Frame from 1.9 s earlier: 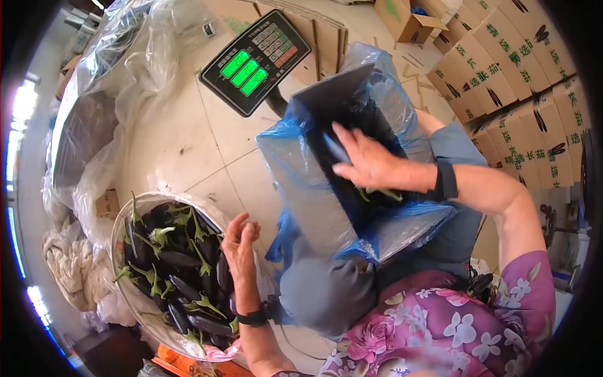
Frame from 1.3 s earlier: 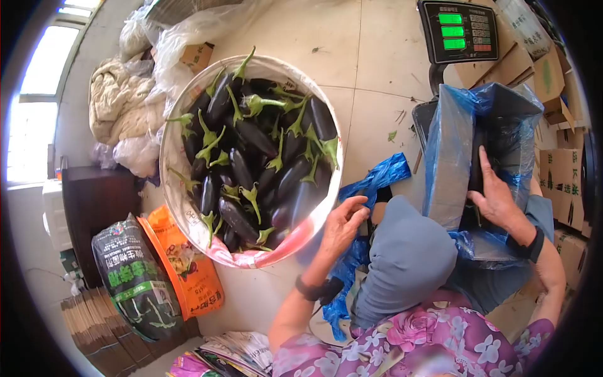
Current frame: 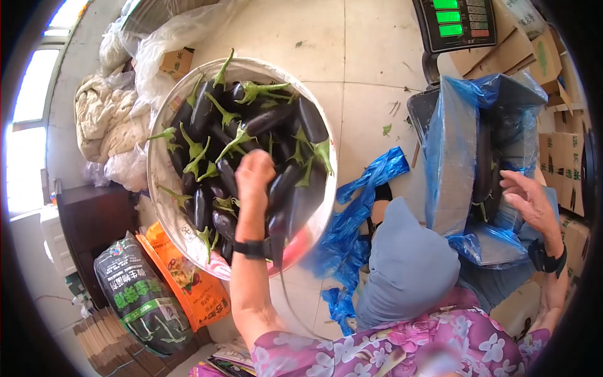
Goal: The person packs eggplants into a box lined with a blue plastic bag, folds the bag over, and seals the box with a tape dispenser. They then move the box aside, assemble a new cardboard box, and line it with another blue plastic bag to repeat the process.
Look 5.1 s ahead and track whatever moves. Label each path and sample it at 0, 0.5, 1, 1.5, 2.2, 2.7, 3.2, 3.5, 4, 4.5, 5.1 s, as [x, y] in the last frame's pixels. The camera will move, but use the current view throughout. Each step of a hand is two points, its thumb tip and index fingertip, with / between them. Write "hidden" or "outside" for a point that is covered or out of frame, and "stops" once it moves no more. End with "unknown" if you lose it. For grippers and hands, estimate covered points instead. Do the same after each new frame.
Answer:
large dark eggplant with long stem: [301, 203] [301, 203] [301, 203] [307, 190] [313, 177] [228, 178] [556, 136] [523, 159] [504, 154] [510, 150] [510, 150]
glossy eggplant with straight stem: [263, 188] [270, 183] [281, 154] [285, 150] stops
left hand: [262, 155]/[263, 153] [273, 200]/[259, 174] [298, 180]/[297, 174] [326, 171]/[324, 166] [316, 185]/[311, 163] [166, 204]/[136, 152] unknown
right hand: [510, 200]/[505, 174] [502, 198]/[497, 172] [496, 190]/[493, 169] [499, 195]/[495, 174] [504, 204]/[500, 179] [511, 207]/[508, 177] [571, 204]/[563, 164] [542, 180]/[529, 179] [512, 209]/[508, 218] [554, 174]/[546, 167] [555, 166]/[546, 159]

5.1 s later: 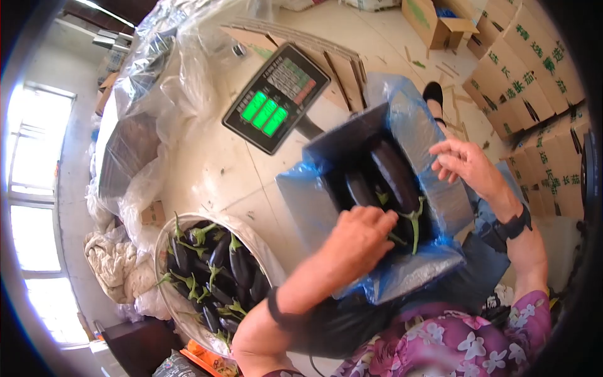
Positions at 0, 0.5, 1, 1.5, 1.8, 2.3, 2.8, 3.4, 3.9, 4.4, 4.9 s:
dark eggplant with curved stem: [220, 253] [220, 253] [220, 253] [220, 253] [220, 253] [223, 251] [261, 278] [413, 213] [397, 222] [396, 232] [396, 232]
left hand: [387, 245]/[393, 214] [220, 293]/[218, 280] [248, 324]/[248, 318] [232, 285]/[230, 281] [221, 293]/[206, 294] [224, 273]/[210, 269] [233, 302]/[210, 284] [323, 239]/[325, 223] [324, 241]/[326, 226] [305, 239]/[307, 223] [310, 230]/[305, 215]
right hand: [442, 157]/[432, 153] [414, 195]/[409, 188] [366, 241]/[375, 221] [378, 249]/[386, 232] [380, 245]/[384, 227] [386, 246]/[386, 226] [329, 221]/[325, 216] [391, 210]/[397, 184] [398, 220]/[408, 176] [436, 151]/[431, 139] [440, 164]/[442, 132]

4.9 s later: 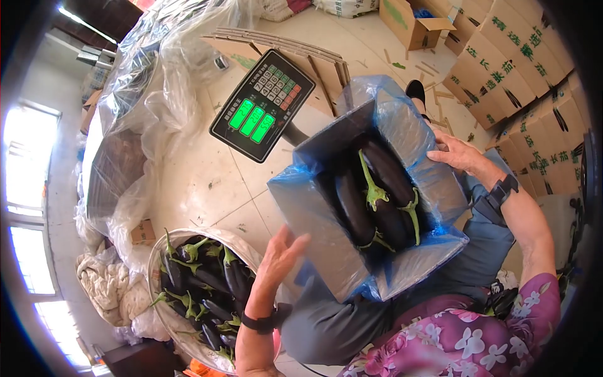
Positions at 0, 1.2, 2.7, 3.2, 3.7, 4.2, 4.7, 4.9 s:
blue plastic liner bag: [367, 198] [367, 198] [392, 204] [391, 222] [409, 232] [401, 224] [399, 228] [410, 227]
left hand: [306, 234]/[299, 220] [377, 234]/[377, 216] [309, 195]/[309, 190] [296, 213]/[279, 195] [427, 294]/[421, 292] [372, 306]/[352, 282] [380, 329]/[384, 324] [400, 333]/[401, 333]
right hand: [429, 157]/[428, 127] [426, 225]/[421, 208] [483, 225]/[471, 225] [466, 189]/[469, 170] [446, 296]/[453, 287] [488, 230]/[482, 206] [468, 268]/[470, 275] [482, 265]/[480, 252]

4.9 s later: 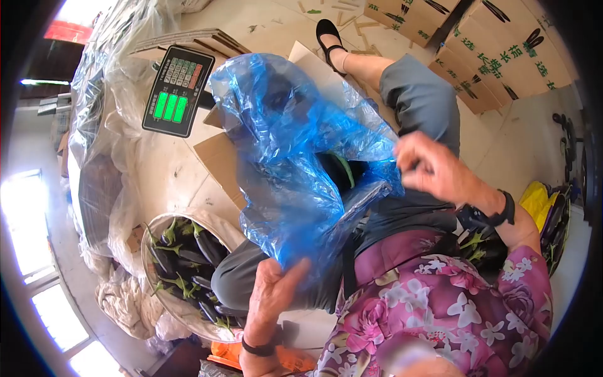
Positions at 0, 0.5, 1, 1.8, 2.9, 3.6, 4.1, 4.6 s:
blue plastic liner bag: [301, 151] [311, 143] [307, 142] [293, 141] [294, 153] stops
left hand: [310, 264]/[312, 264] [284, 221]/[282, 209] [321, 178]/[328, 172] [306, 163]/[309, 160] [314, 185]/[318, 171] [322, 200]/[324, 174] [335, 212]/[324, 206] [344, 217]/[341, 201]
right hand: [407, 178]/[399, 162] [387, 140]/[389, 136] [394, 185]/[396, 174] [354, 132]/[340, 136] [305, 137]/[302, 129] [343, 189]/[333, 192] [343, 200]/[342, 198] [335, 206]/[332, 204]

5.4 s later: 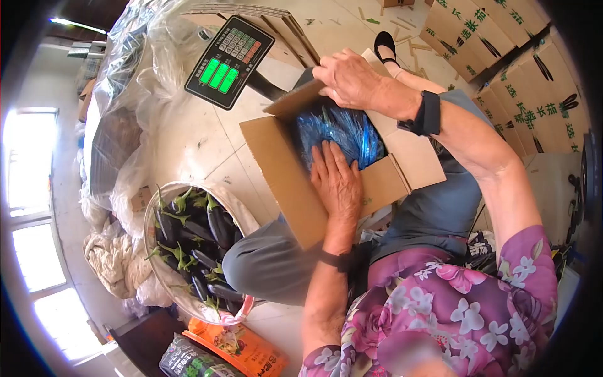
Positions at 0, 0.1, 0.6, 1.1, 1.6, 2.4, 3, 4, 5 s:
left hand: [353, 163]/[332, 142] [353, 161]/[327, 142] [352, 145]/[324, 124] [353, 145]/[325, 124] [352, 146]/[325, 125] [332, 150]/[310, 125] [345, 156]/[319, 133] [340, 142]/[321, 118] [363, 176]/[339, 142]
right hand: [324, 92]/[324, 77] [345, 117]/[342, 100] [409, 91]/[411, 76] [399, 177]/[398, 169] [412, 117]/[402, 115] [352, 163]/[365, 115] [389, 164]/[392, 139] [365, 156]/[379, 122] [371, 116]/[360, 96]

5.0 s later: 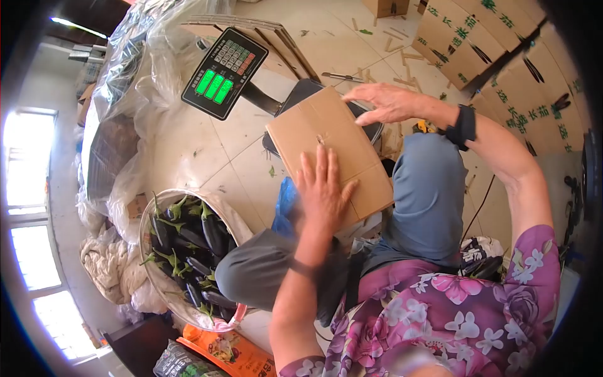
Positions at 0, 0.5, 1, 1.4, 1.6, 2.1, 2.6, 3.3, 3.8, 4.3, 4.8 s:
cardboard box: [330, 158] [324, 150] [319, 143] [317, 149] [322, 139] [332, 120] [317, 129] [317, 154] [320, 148] [318, 149] [313, 148]
yellow tape dispenser: [424, 126] hidden hidden hidden hidden [432, 148] [430, 145] [336, 107] [344, 106] [340, 108] [324, 117]
left hand: [352, 184]/[328, 152] [352, 199]/[353, 164] [350, 188]/[349, 158] [312, 174]/[300, 136] [296, 149]/[292, 113] [306, 120]/[292, 99] [322, 135]/[325, 104] [319, 125]/[312, 98] [307, 115]/[293, 88] [307, 118]/[297, 92] [292, 122]/[290, 95]
right hand: [359, 125]/[349, 106] [309, 116]/[307, 88] [298, 107]/[308, 84] [298, 103]/[308, 87] [322, 88]/[331, 79] [438, 142]/[434, 128] [428, 143]/[433, 132] [337, 115]/[325, 81] [344, 115]/[338, 82] [342, 116]/[332, 83] [323, 140]/[316, 93]

